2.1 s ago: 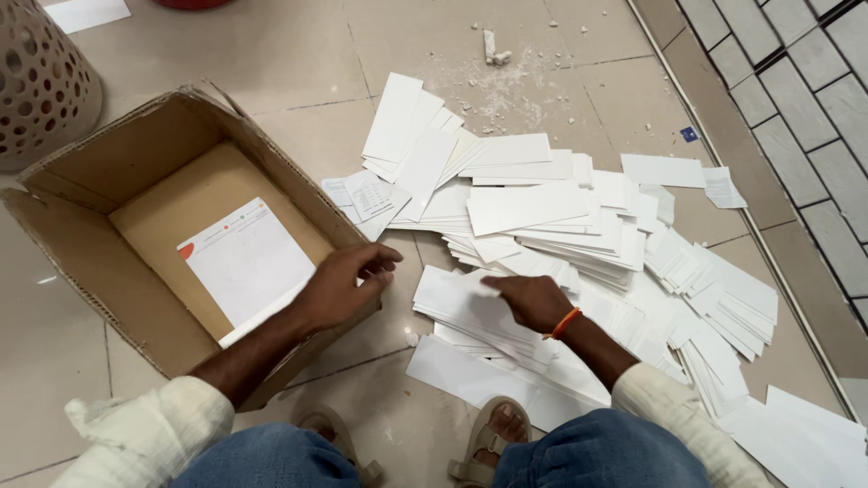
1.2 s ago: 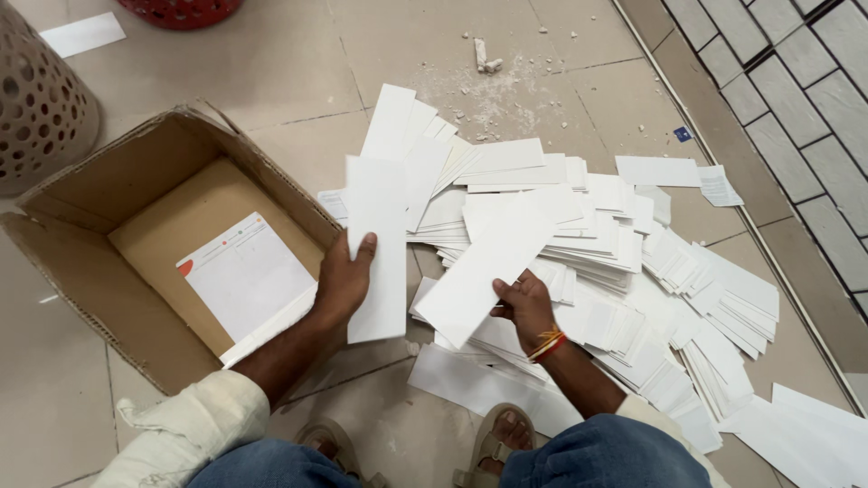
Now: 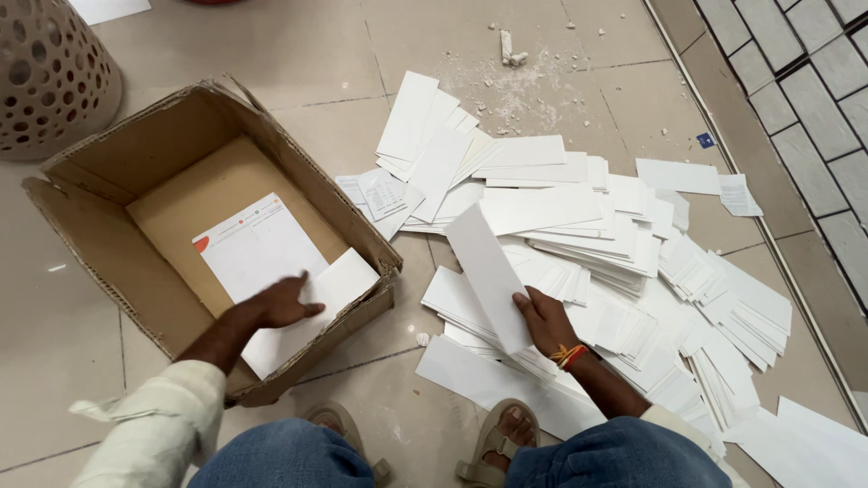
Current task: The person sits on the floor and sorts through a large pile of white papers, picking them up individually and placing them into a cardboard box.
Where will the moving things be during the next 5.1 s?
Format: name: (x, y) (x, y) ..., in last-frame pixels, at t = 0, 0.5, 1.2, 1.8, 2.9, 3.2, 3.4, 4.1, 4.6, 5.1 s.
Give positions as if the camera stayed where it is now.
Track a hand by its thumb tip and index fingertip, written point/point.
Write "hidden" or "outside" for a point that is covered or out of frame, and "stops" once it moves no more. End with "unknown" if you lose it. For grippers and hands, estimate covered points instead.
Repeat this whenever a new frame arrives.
white paper sheets: (488, 277) (431, 252) (415, 280) (402, 271) (415, 284) (394, 283) (397, 284) (405, 294) (393, 268) (417, 290)
white paper sheet: hidden hidden hidden (477, 311) (459, 323) hidden hidden hidden hidden hidden
card with red QR code label: hidden hidden hidden hidden hidden hidden hidden (448, 315) (446, 289) (458, 325)
left hand: (323, 307)/(302, 264) (428, 263)/(430, 265) (406, 265)/(408, 255) (396, 263)/(398, 258) (408, 266)/(403, 253) (382, 260)/(375, 245) (388, 263)/(386, 250) (402, 272)/(394, 261) (385, 253)/(365, 234) (415, 267)/(389, 235)
right hand: (515, 294)/(510, 299) (472, 300)/(472, 279) (498, 289)/(484, 292) (491, 346)/(491, 318) (458, 300)/(455, 285) (473, 337)/(487, 295) (486, 350)/(487, 315) (461, 313)/(445, 312) (481, 306)/(461, 296) (449, 338)/(431, 316)

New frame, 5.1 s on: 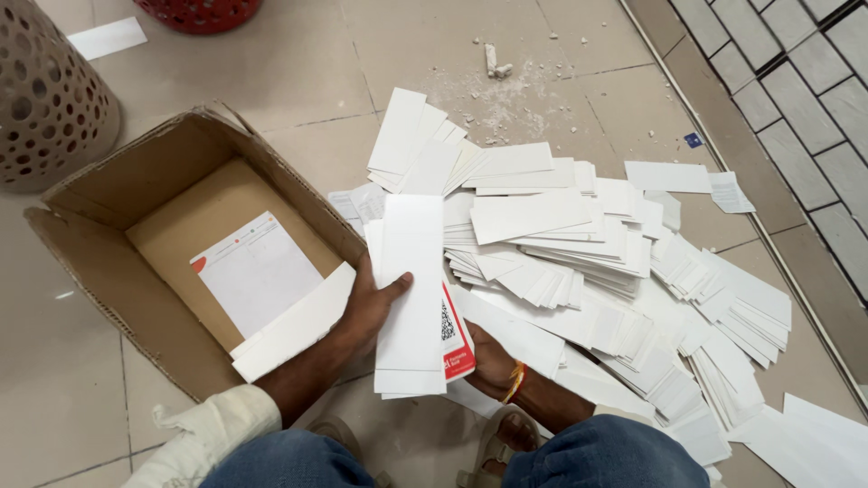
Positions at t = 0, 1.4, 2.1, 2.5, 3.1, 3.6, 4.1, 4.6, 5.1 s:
white paper sheets: (411, 294) (307, 297) (318, 312) (321, 319) (302, 324) stops
card with red QR code label: (454, 328) (341, 319) hidden hidden hidden hidden hidden hidden hidden
white paper sheets: hidden hidden hidden (483, 317) (482, 335) (487, 336) (452, 308) (399, 294) (407, 310)
white paper sheet: hidden hidden hidden hidden hidden hidden hidden (480, 338) (486, 320)
left hand: (409, 272)/(383, 242) (312, 287)/(299, 252) (328, 310)/(315, 265) (316, 335)/(302, 289) (410, 306)/(419, 291) (417, 316)/(425, 303) (427, 319)/(420, 311) (404, 294)/(401, 288) (410, 302)/(404, 280)
right hand: (446, 341)/(428, 320) (499, 359)/(528, 307) (503, 361)/(517, 309) (501, 361)/(519, 309) (499, 350)/(518, 322) (501, 353)/(524, 325) (485, 314)/(485, 315) (490, 356)/(514, 325) (504, 315)/(507, 307)

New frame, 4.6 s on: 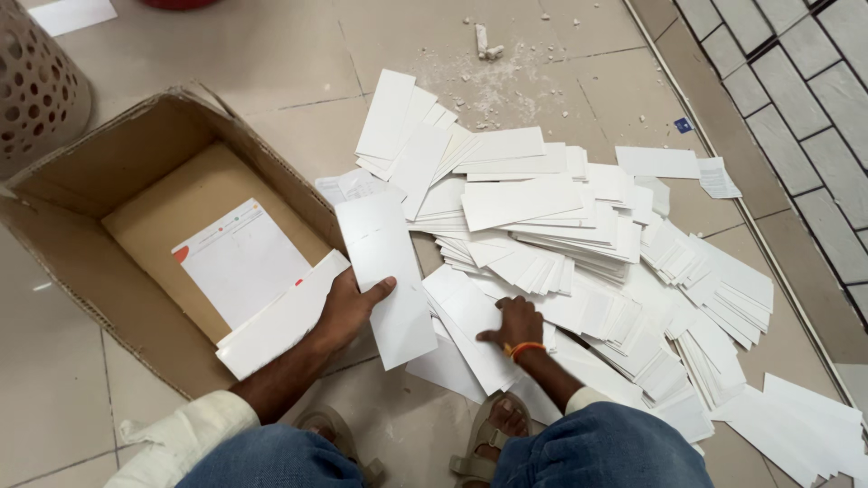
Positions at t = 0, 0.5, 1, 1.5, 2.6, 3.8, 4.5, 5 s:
white paper sheets: (385, 279) (394, 296) (385, 283) (386, 287) (399, 291) (301, 307) (280, 312) (280, 312)
white paper sheet: (468, 323) (474, 304) (409, 306) hidden hidden hidden hidden hidden
white paper sheet: hidden hidden (461, 319) (485, 304) hidden hidden hidden hidden
white paper sheets: hidden hidden hidden hidden hidden (467, 304) (406, 264) (385, 261)
left hand: (391, 279)/(387, 273) (397, 288)/(391, 265) (393, 284)/(387, 274) (391, 282)/(383, 271) (402, 290)/(379, 256) (301, 306)/(298, 269) (426, 285)/(418, 273) (405, 275)/(387, 261)
right hand: (478, 341)/(502, 309) (492, 300)/(495, 292) (450, 345)/(476, 294) (495, 309)/(502, 298) (475, 284)/(475, 271) (486, 350)/(507, 298) (449, 334)/(466, 260) (493, 349)/(508, 309)

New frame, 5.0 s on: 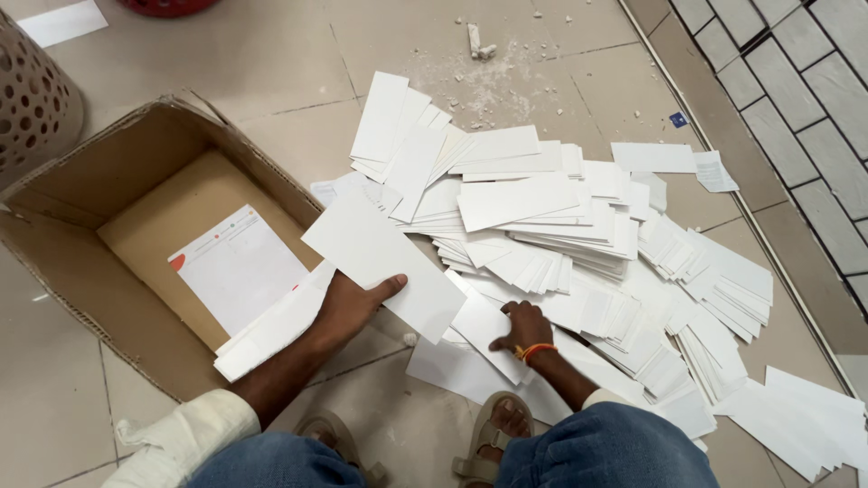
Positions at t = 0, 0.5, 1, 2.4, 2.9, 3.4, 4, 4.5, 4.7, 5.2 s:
white paper sheets: (382, 266) (394, 285) (396, 282) (303, 311) (304, 312) (276, 313) stops
white paper sheet: (486, 325) (471, 288) (444, 291) hidden hidden hidden hidden hidden hidden hidden
white paper sheets: hidden hidden hidden (472, 308) (474, 304) (468, 286) (392, 275) (386, 275) (386, 277) (406, 274)
white paper sheet: hidden hidden hidden hidden hidden hidden (472, 303) (474, 314) (471, 314) (416, 299)
left hand: (403, 279)/(385, 265) (408, 291)/(396, 277) (401, 284)/(391, 279) (310, 310)/(300, 275) (311, 301)/(304, 265) (408, 304)/(399, 276) (401, 280)/(398, 279) (396, 281)/(392, 281) (396, 284)/(392, 282) (404, 274)/(403, 277)
right hand: (492, 352)/(507, 312) (495, 302)/(495, 289) (461, 297)/(452, 281) (490, 354)/(508, 301) (491, 348)/(514, 306) (479, 308)/(489, 288) (488, 353)/(508, 296) (499, 345)/(510, 308) (499, 327)/(502, 306) (455, 295)/(448, 278)

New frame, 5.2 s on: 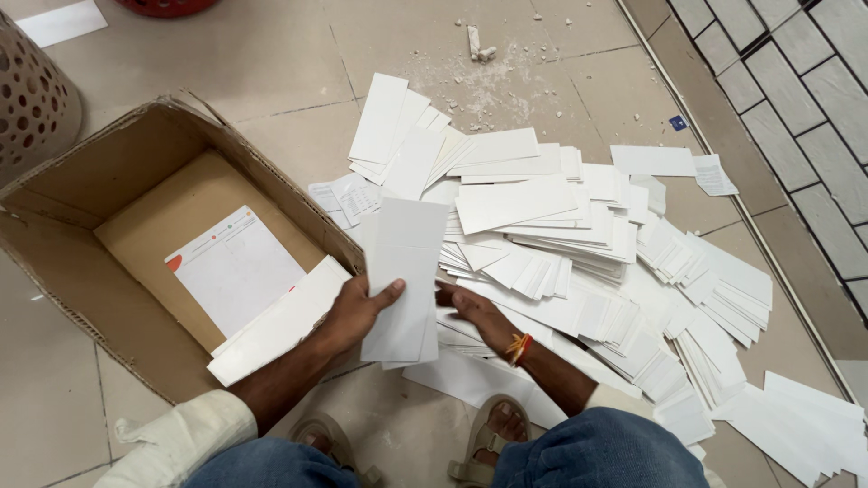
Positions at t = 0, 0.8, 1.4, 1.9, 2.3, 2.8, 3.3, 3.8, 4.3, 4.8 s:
white paper sheets: (404, 281) (390, 280) (387, 279) (383, 284) (394, 326) (405, 306) (389, 290) (388, 293) (400, 285) (404, 289)
white paper sheet: hidden (467, 316) (476, 272) (484, 275) (456, 296) (421, 298) hidden hidden hidden hidden
white paper sheets: hidden hidden hidden hidden hidden hidden (445, 375) (441, 378) (510, 265) (516, 251)
left hand: (402, 280)/(401, 284) (390, 276)/(388, 276) (387, 272)/(389, 270) (384, 273)/(381, 264) (408, 302)/(406, 299) (391, 284)/(394, 278) (370, 273)/(374, 262) (370, 276)/(373, 270) (378, 271)/(381, 260) (383, 273)/(384, 262)
right hand: (452, 300)/(446, 284) (487, 361)/(506, 315) (489, 293)/(492, 285) (484, 289)/(481, 275) (462, 309)/(451, 295) (451, 315)/(460, 299) (460, 384)/(463, 352) (456, 402)/(457, 354) (514, 252)/(519, 237) (529, 241)/(529, 219)

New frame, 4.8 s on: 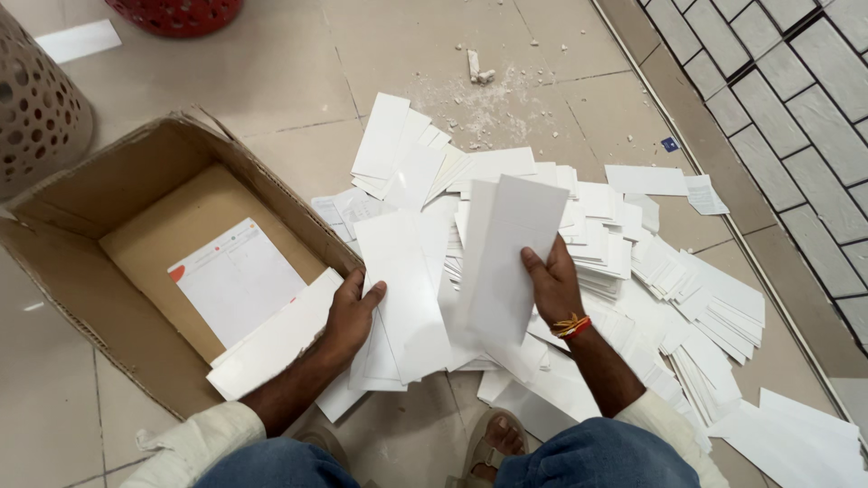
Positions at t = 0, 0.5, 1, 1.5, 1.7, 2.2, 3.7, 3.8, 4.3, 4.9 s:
white paper sheets: (403, 298) (411, 311) (417, 323) (268, 235) (222, 268) (286, 321) (288, 338) (288, 338) (288, 338) hidden
white paper sheets: (513, 260) (445, 306) hidden hidden hidden hidden hidden hidden hidden hidden
white paper sheet: (339, 399) (339, 399) (339, 399) (339, 399) (339, 399) (339, 399) (391, 305) (407, 318) (282, 265) (276, 341)
white paper sheet: hidden hidden hidden (433, 306) (433, 306) (433, 306) (444, 292) (430, 297) hidden hidden
left hand: (382, 282)/(383, 272) (401, 285)/(399, 274) (406, 278)/(408, 270) (300, 244)/(264, 204) (237, 260)/(199, 228) (307, 313)/(305, 291) (376, 315)/(376, 286) (391, 319)/(390, 290) (255, 279)/(244, 250) (283, 344)/(272, 303)
right hand: (525, 250)/(525, 229) (460, 285)/(463, 265) (435, 292)/(434, 273) (465, 311)/(485, 278) (462, 359)/(493, 304) (459, 371)/(481, 307) (444, 332)/(444, 311) (430, 343)/(427, 320) (472, 363)/(492, 312) (507, 331)/(501, 317)

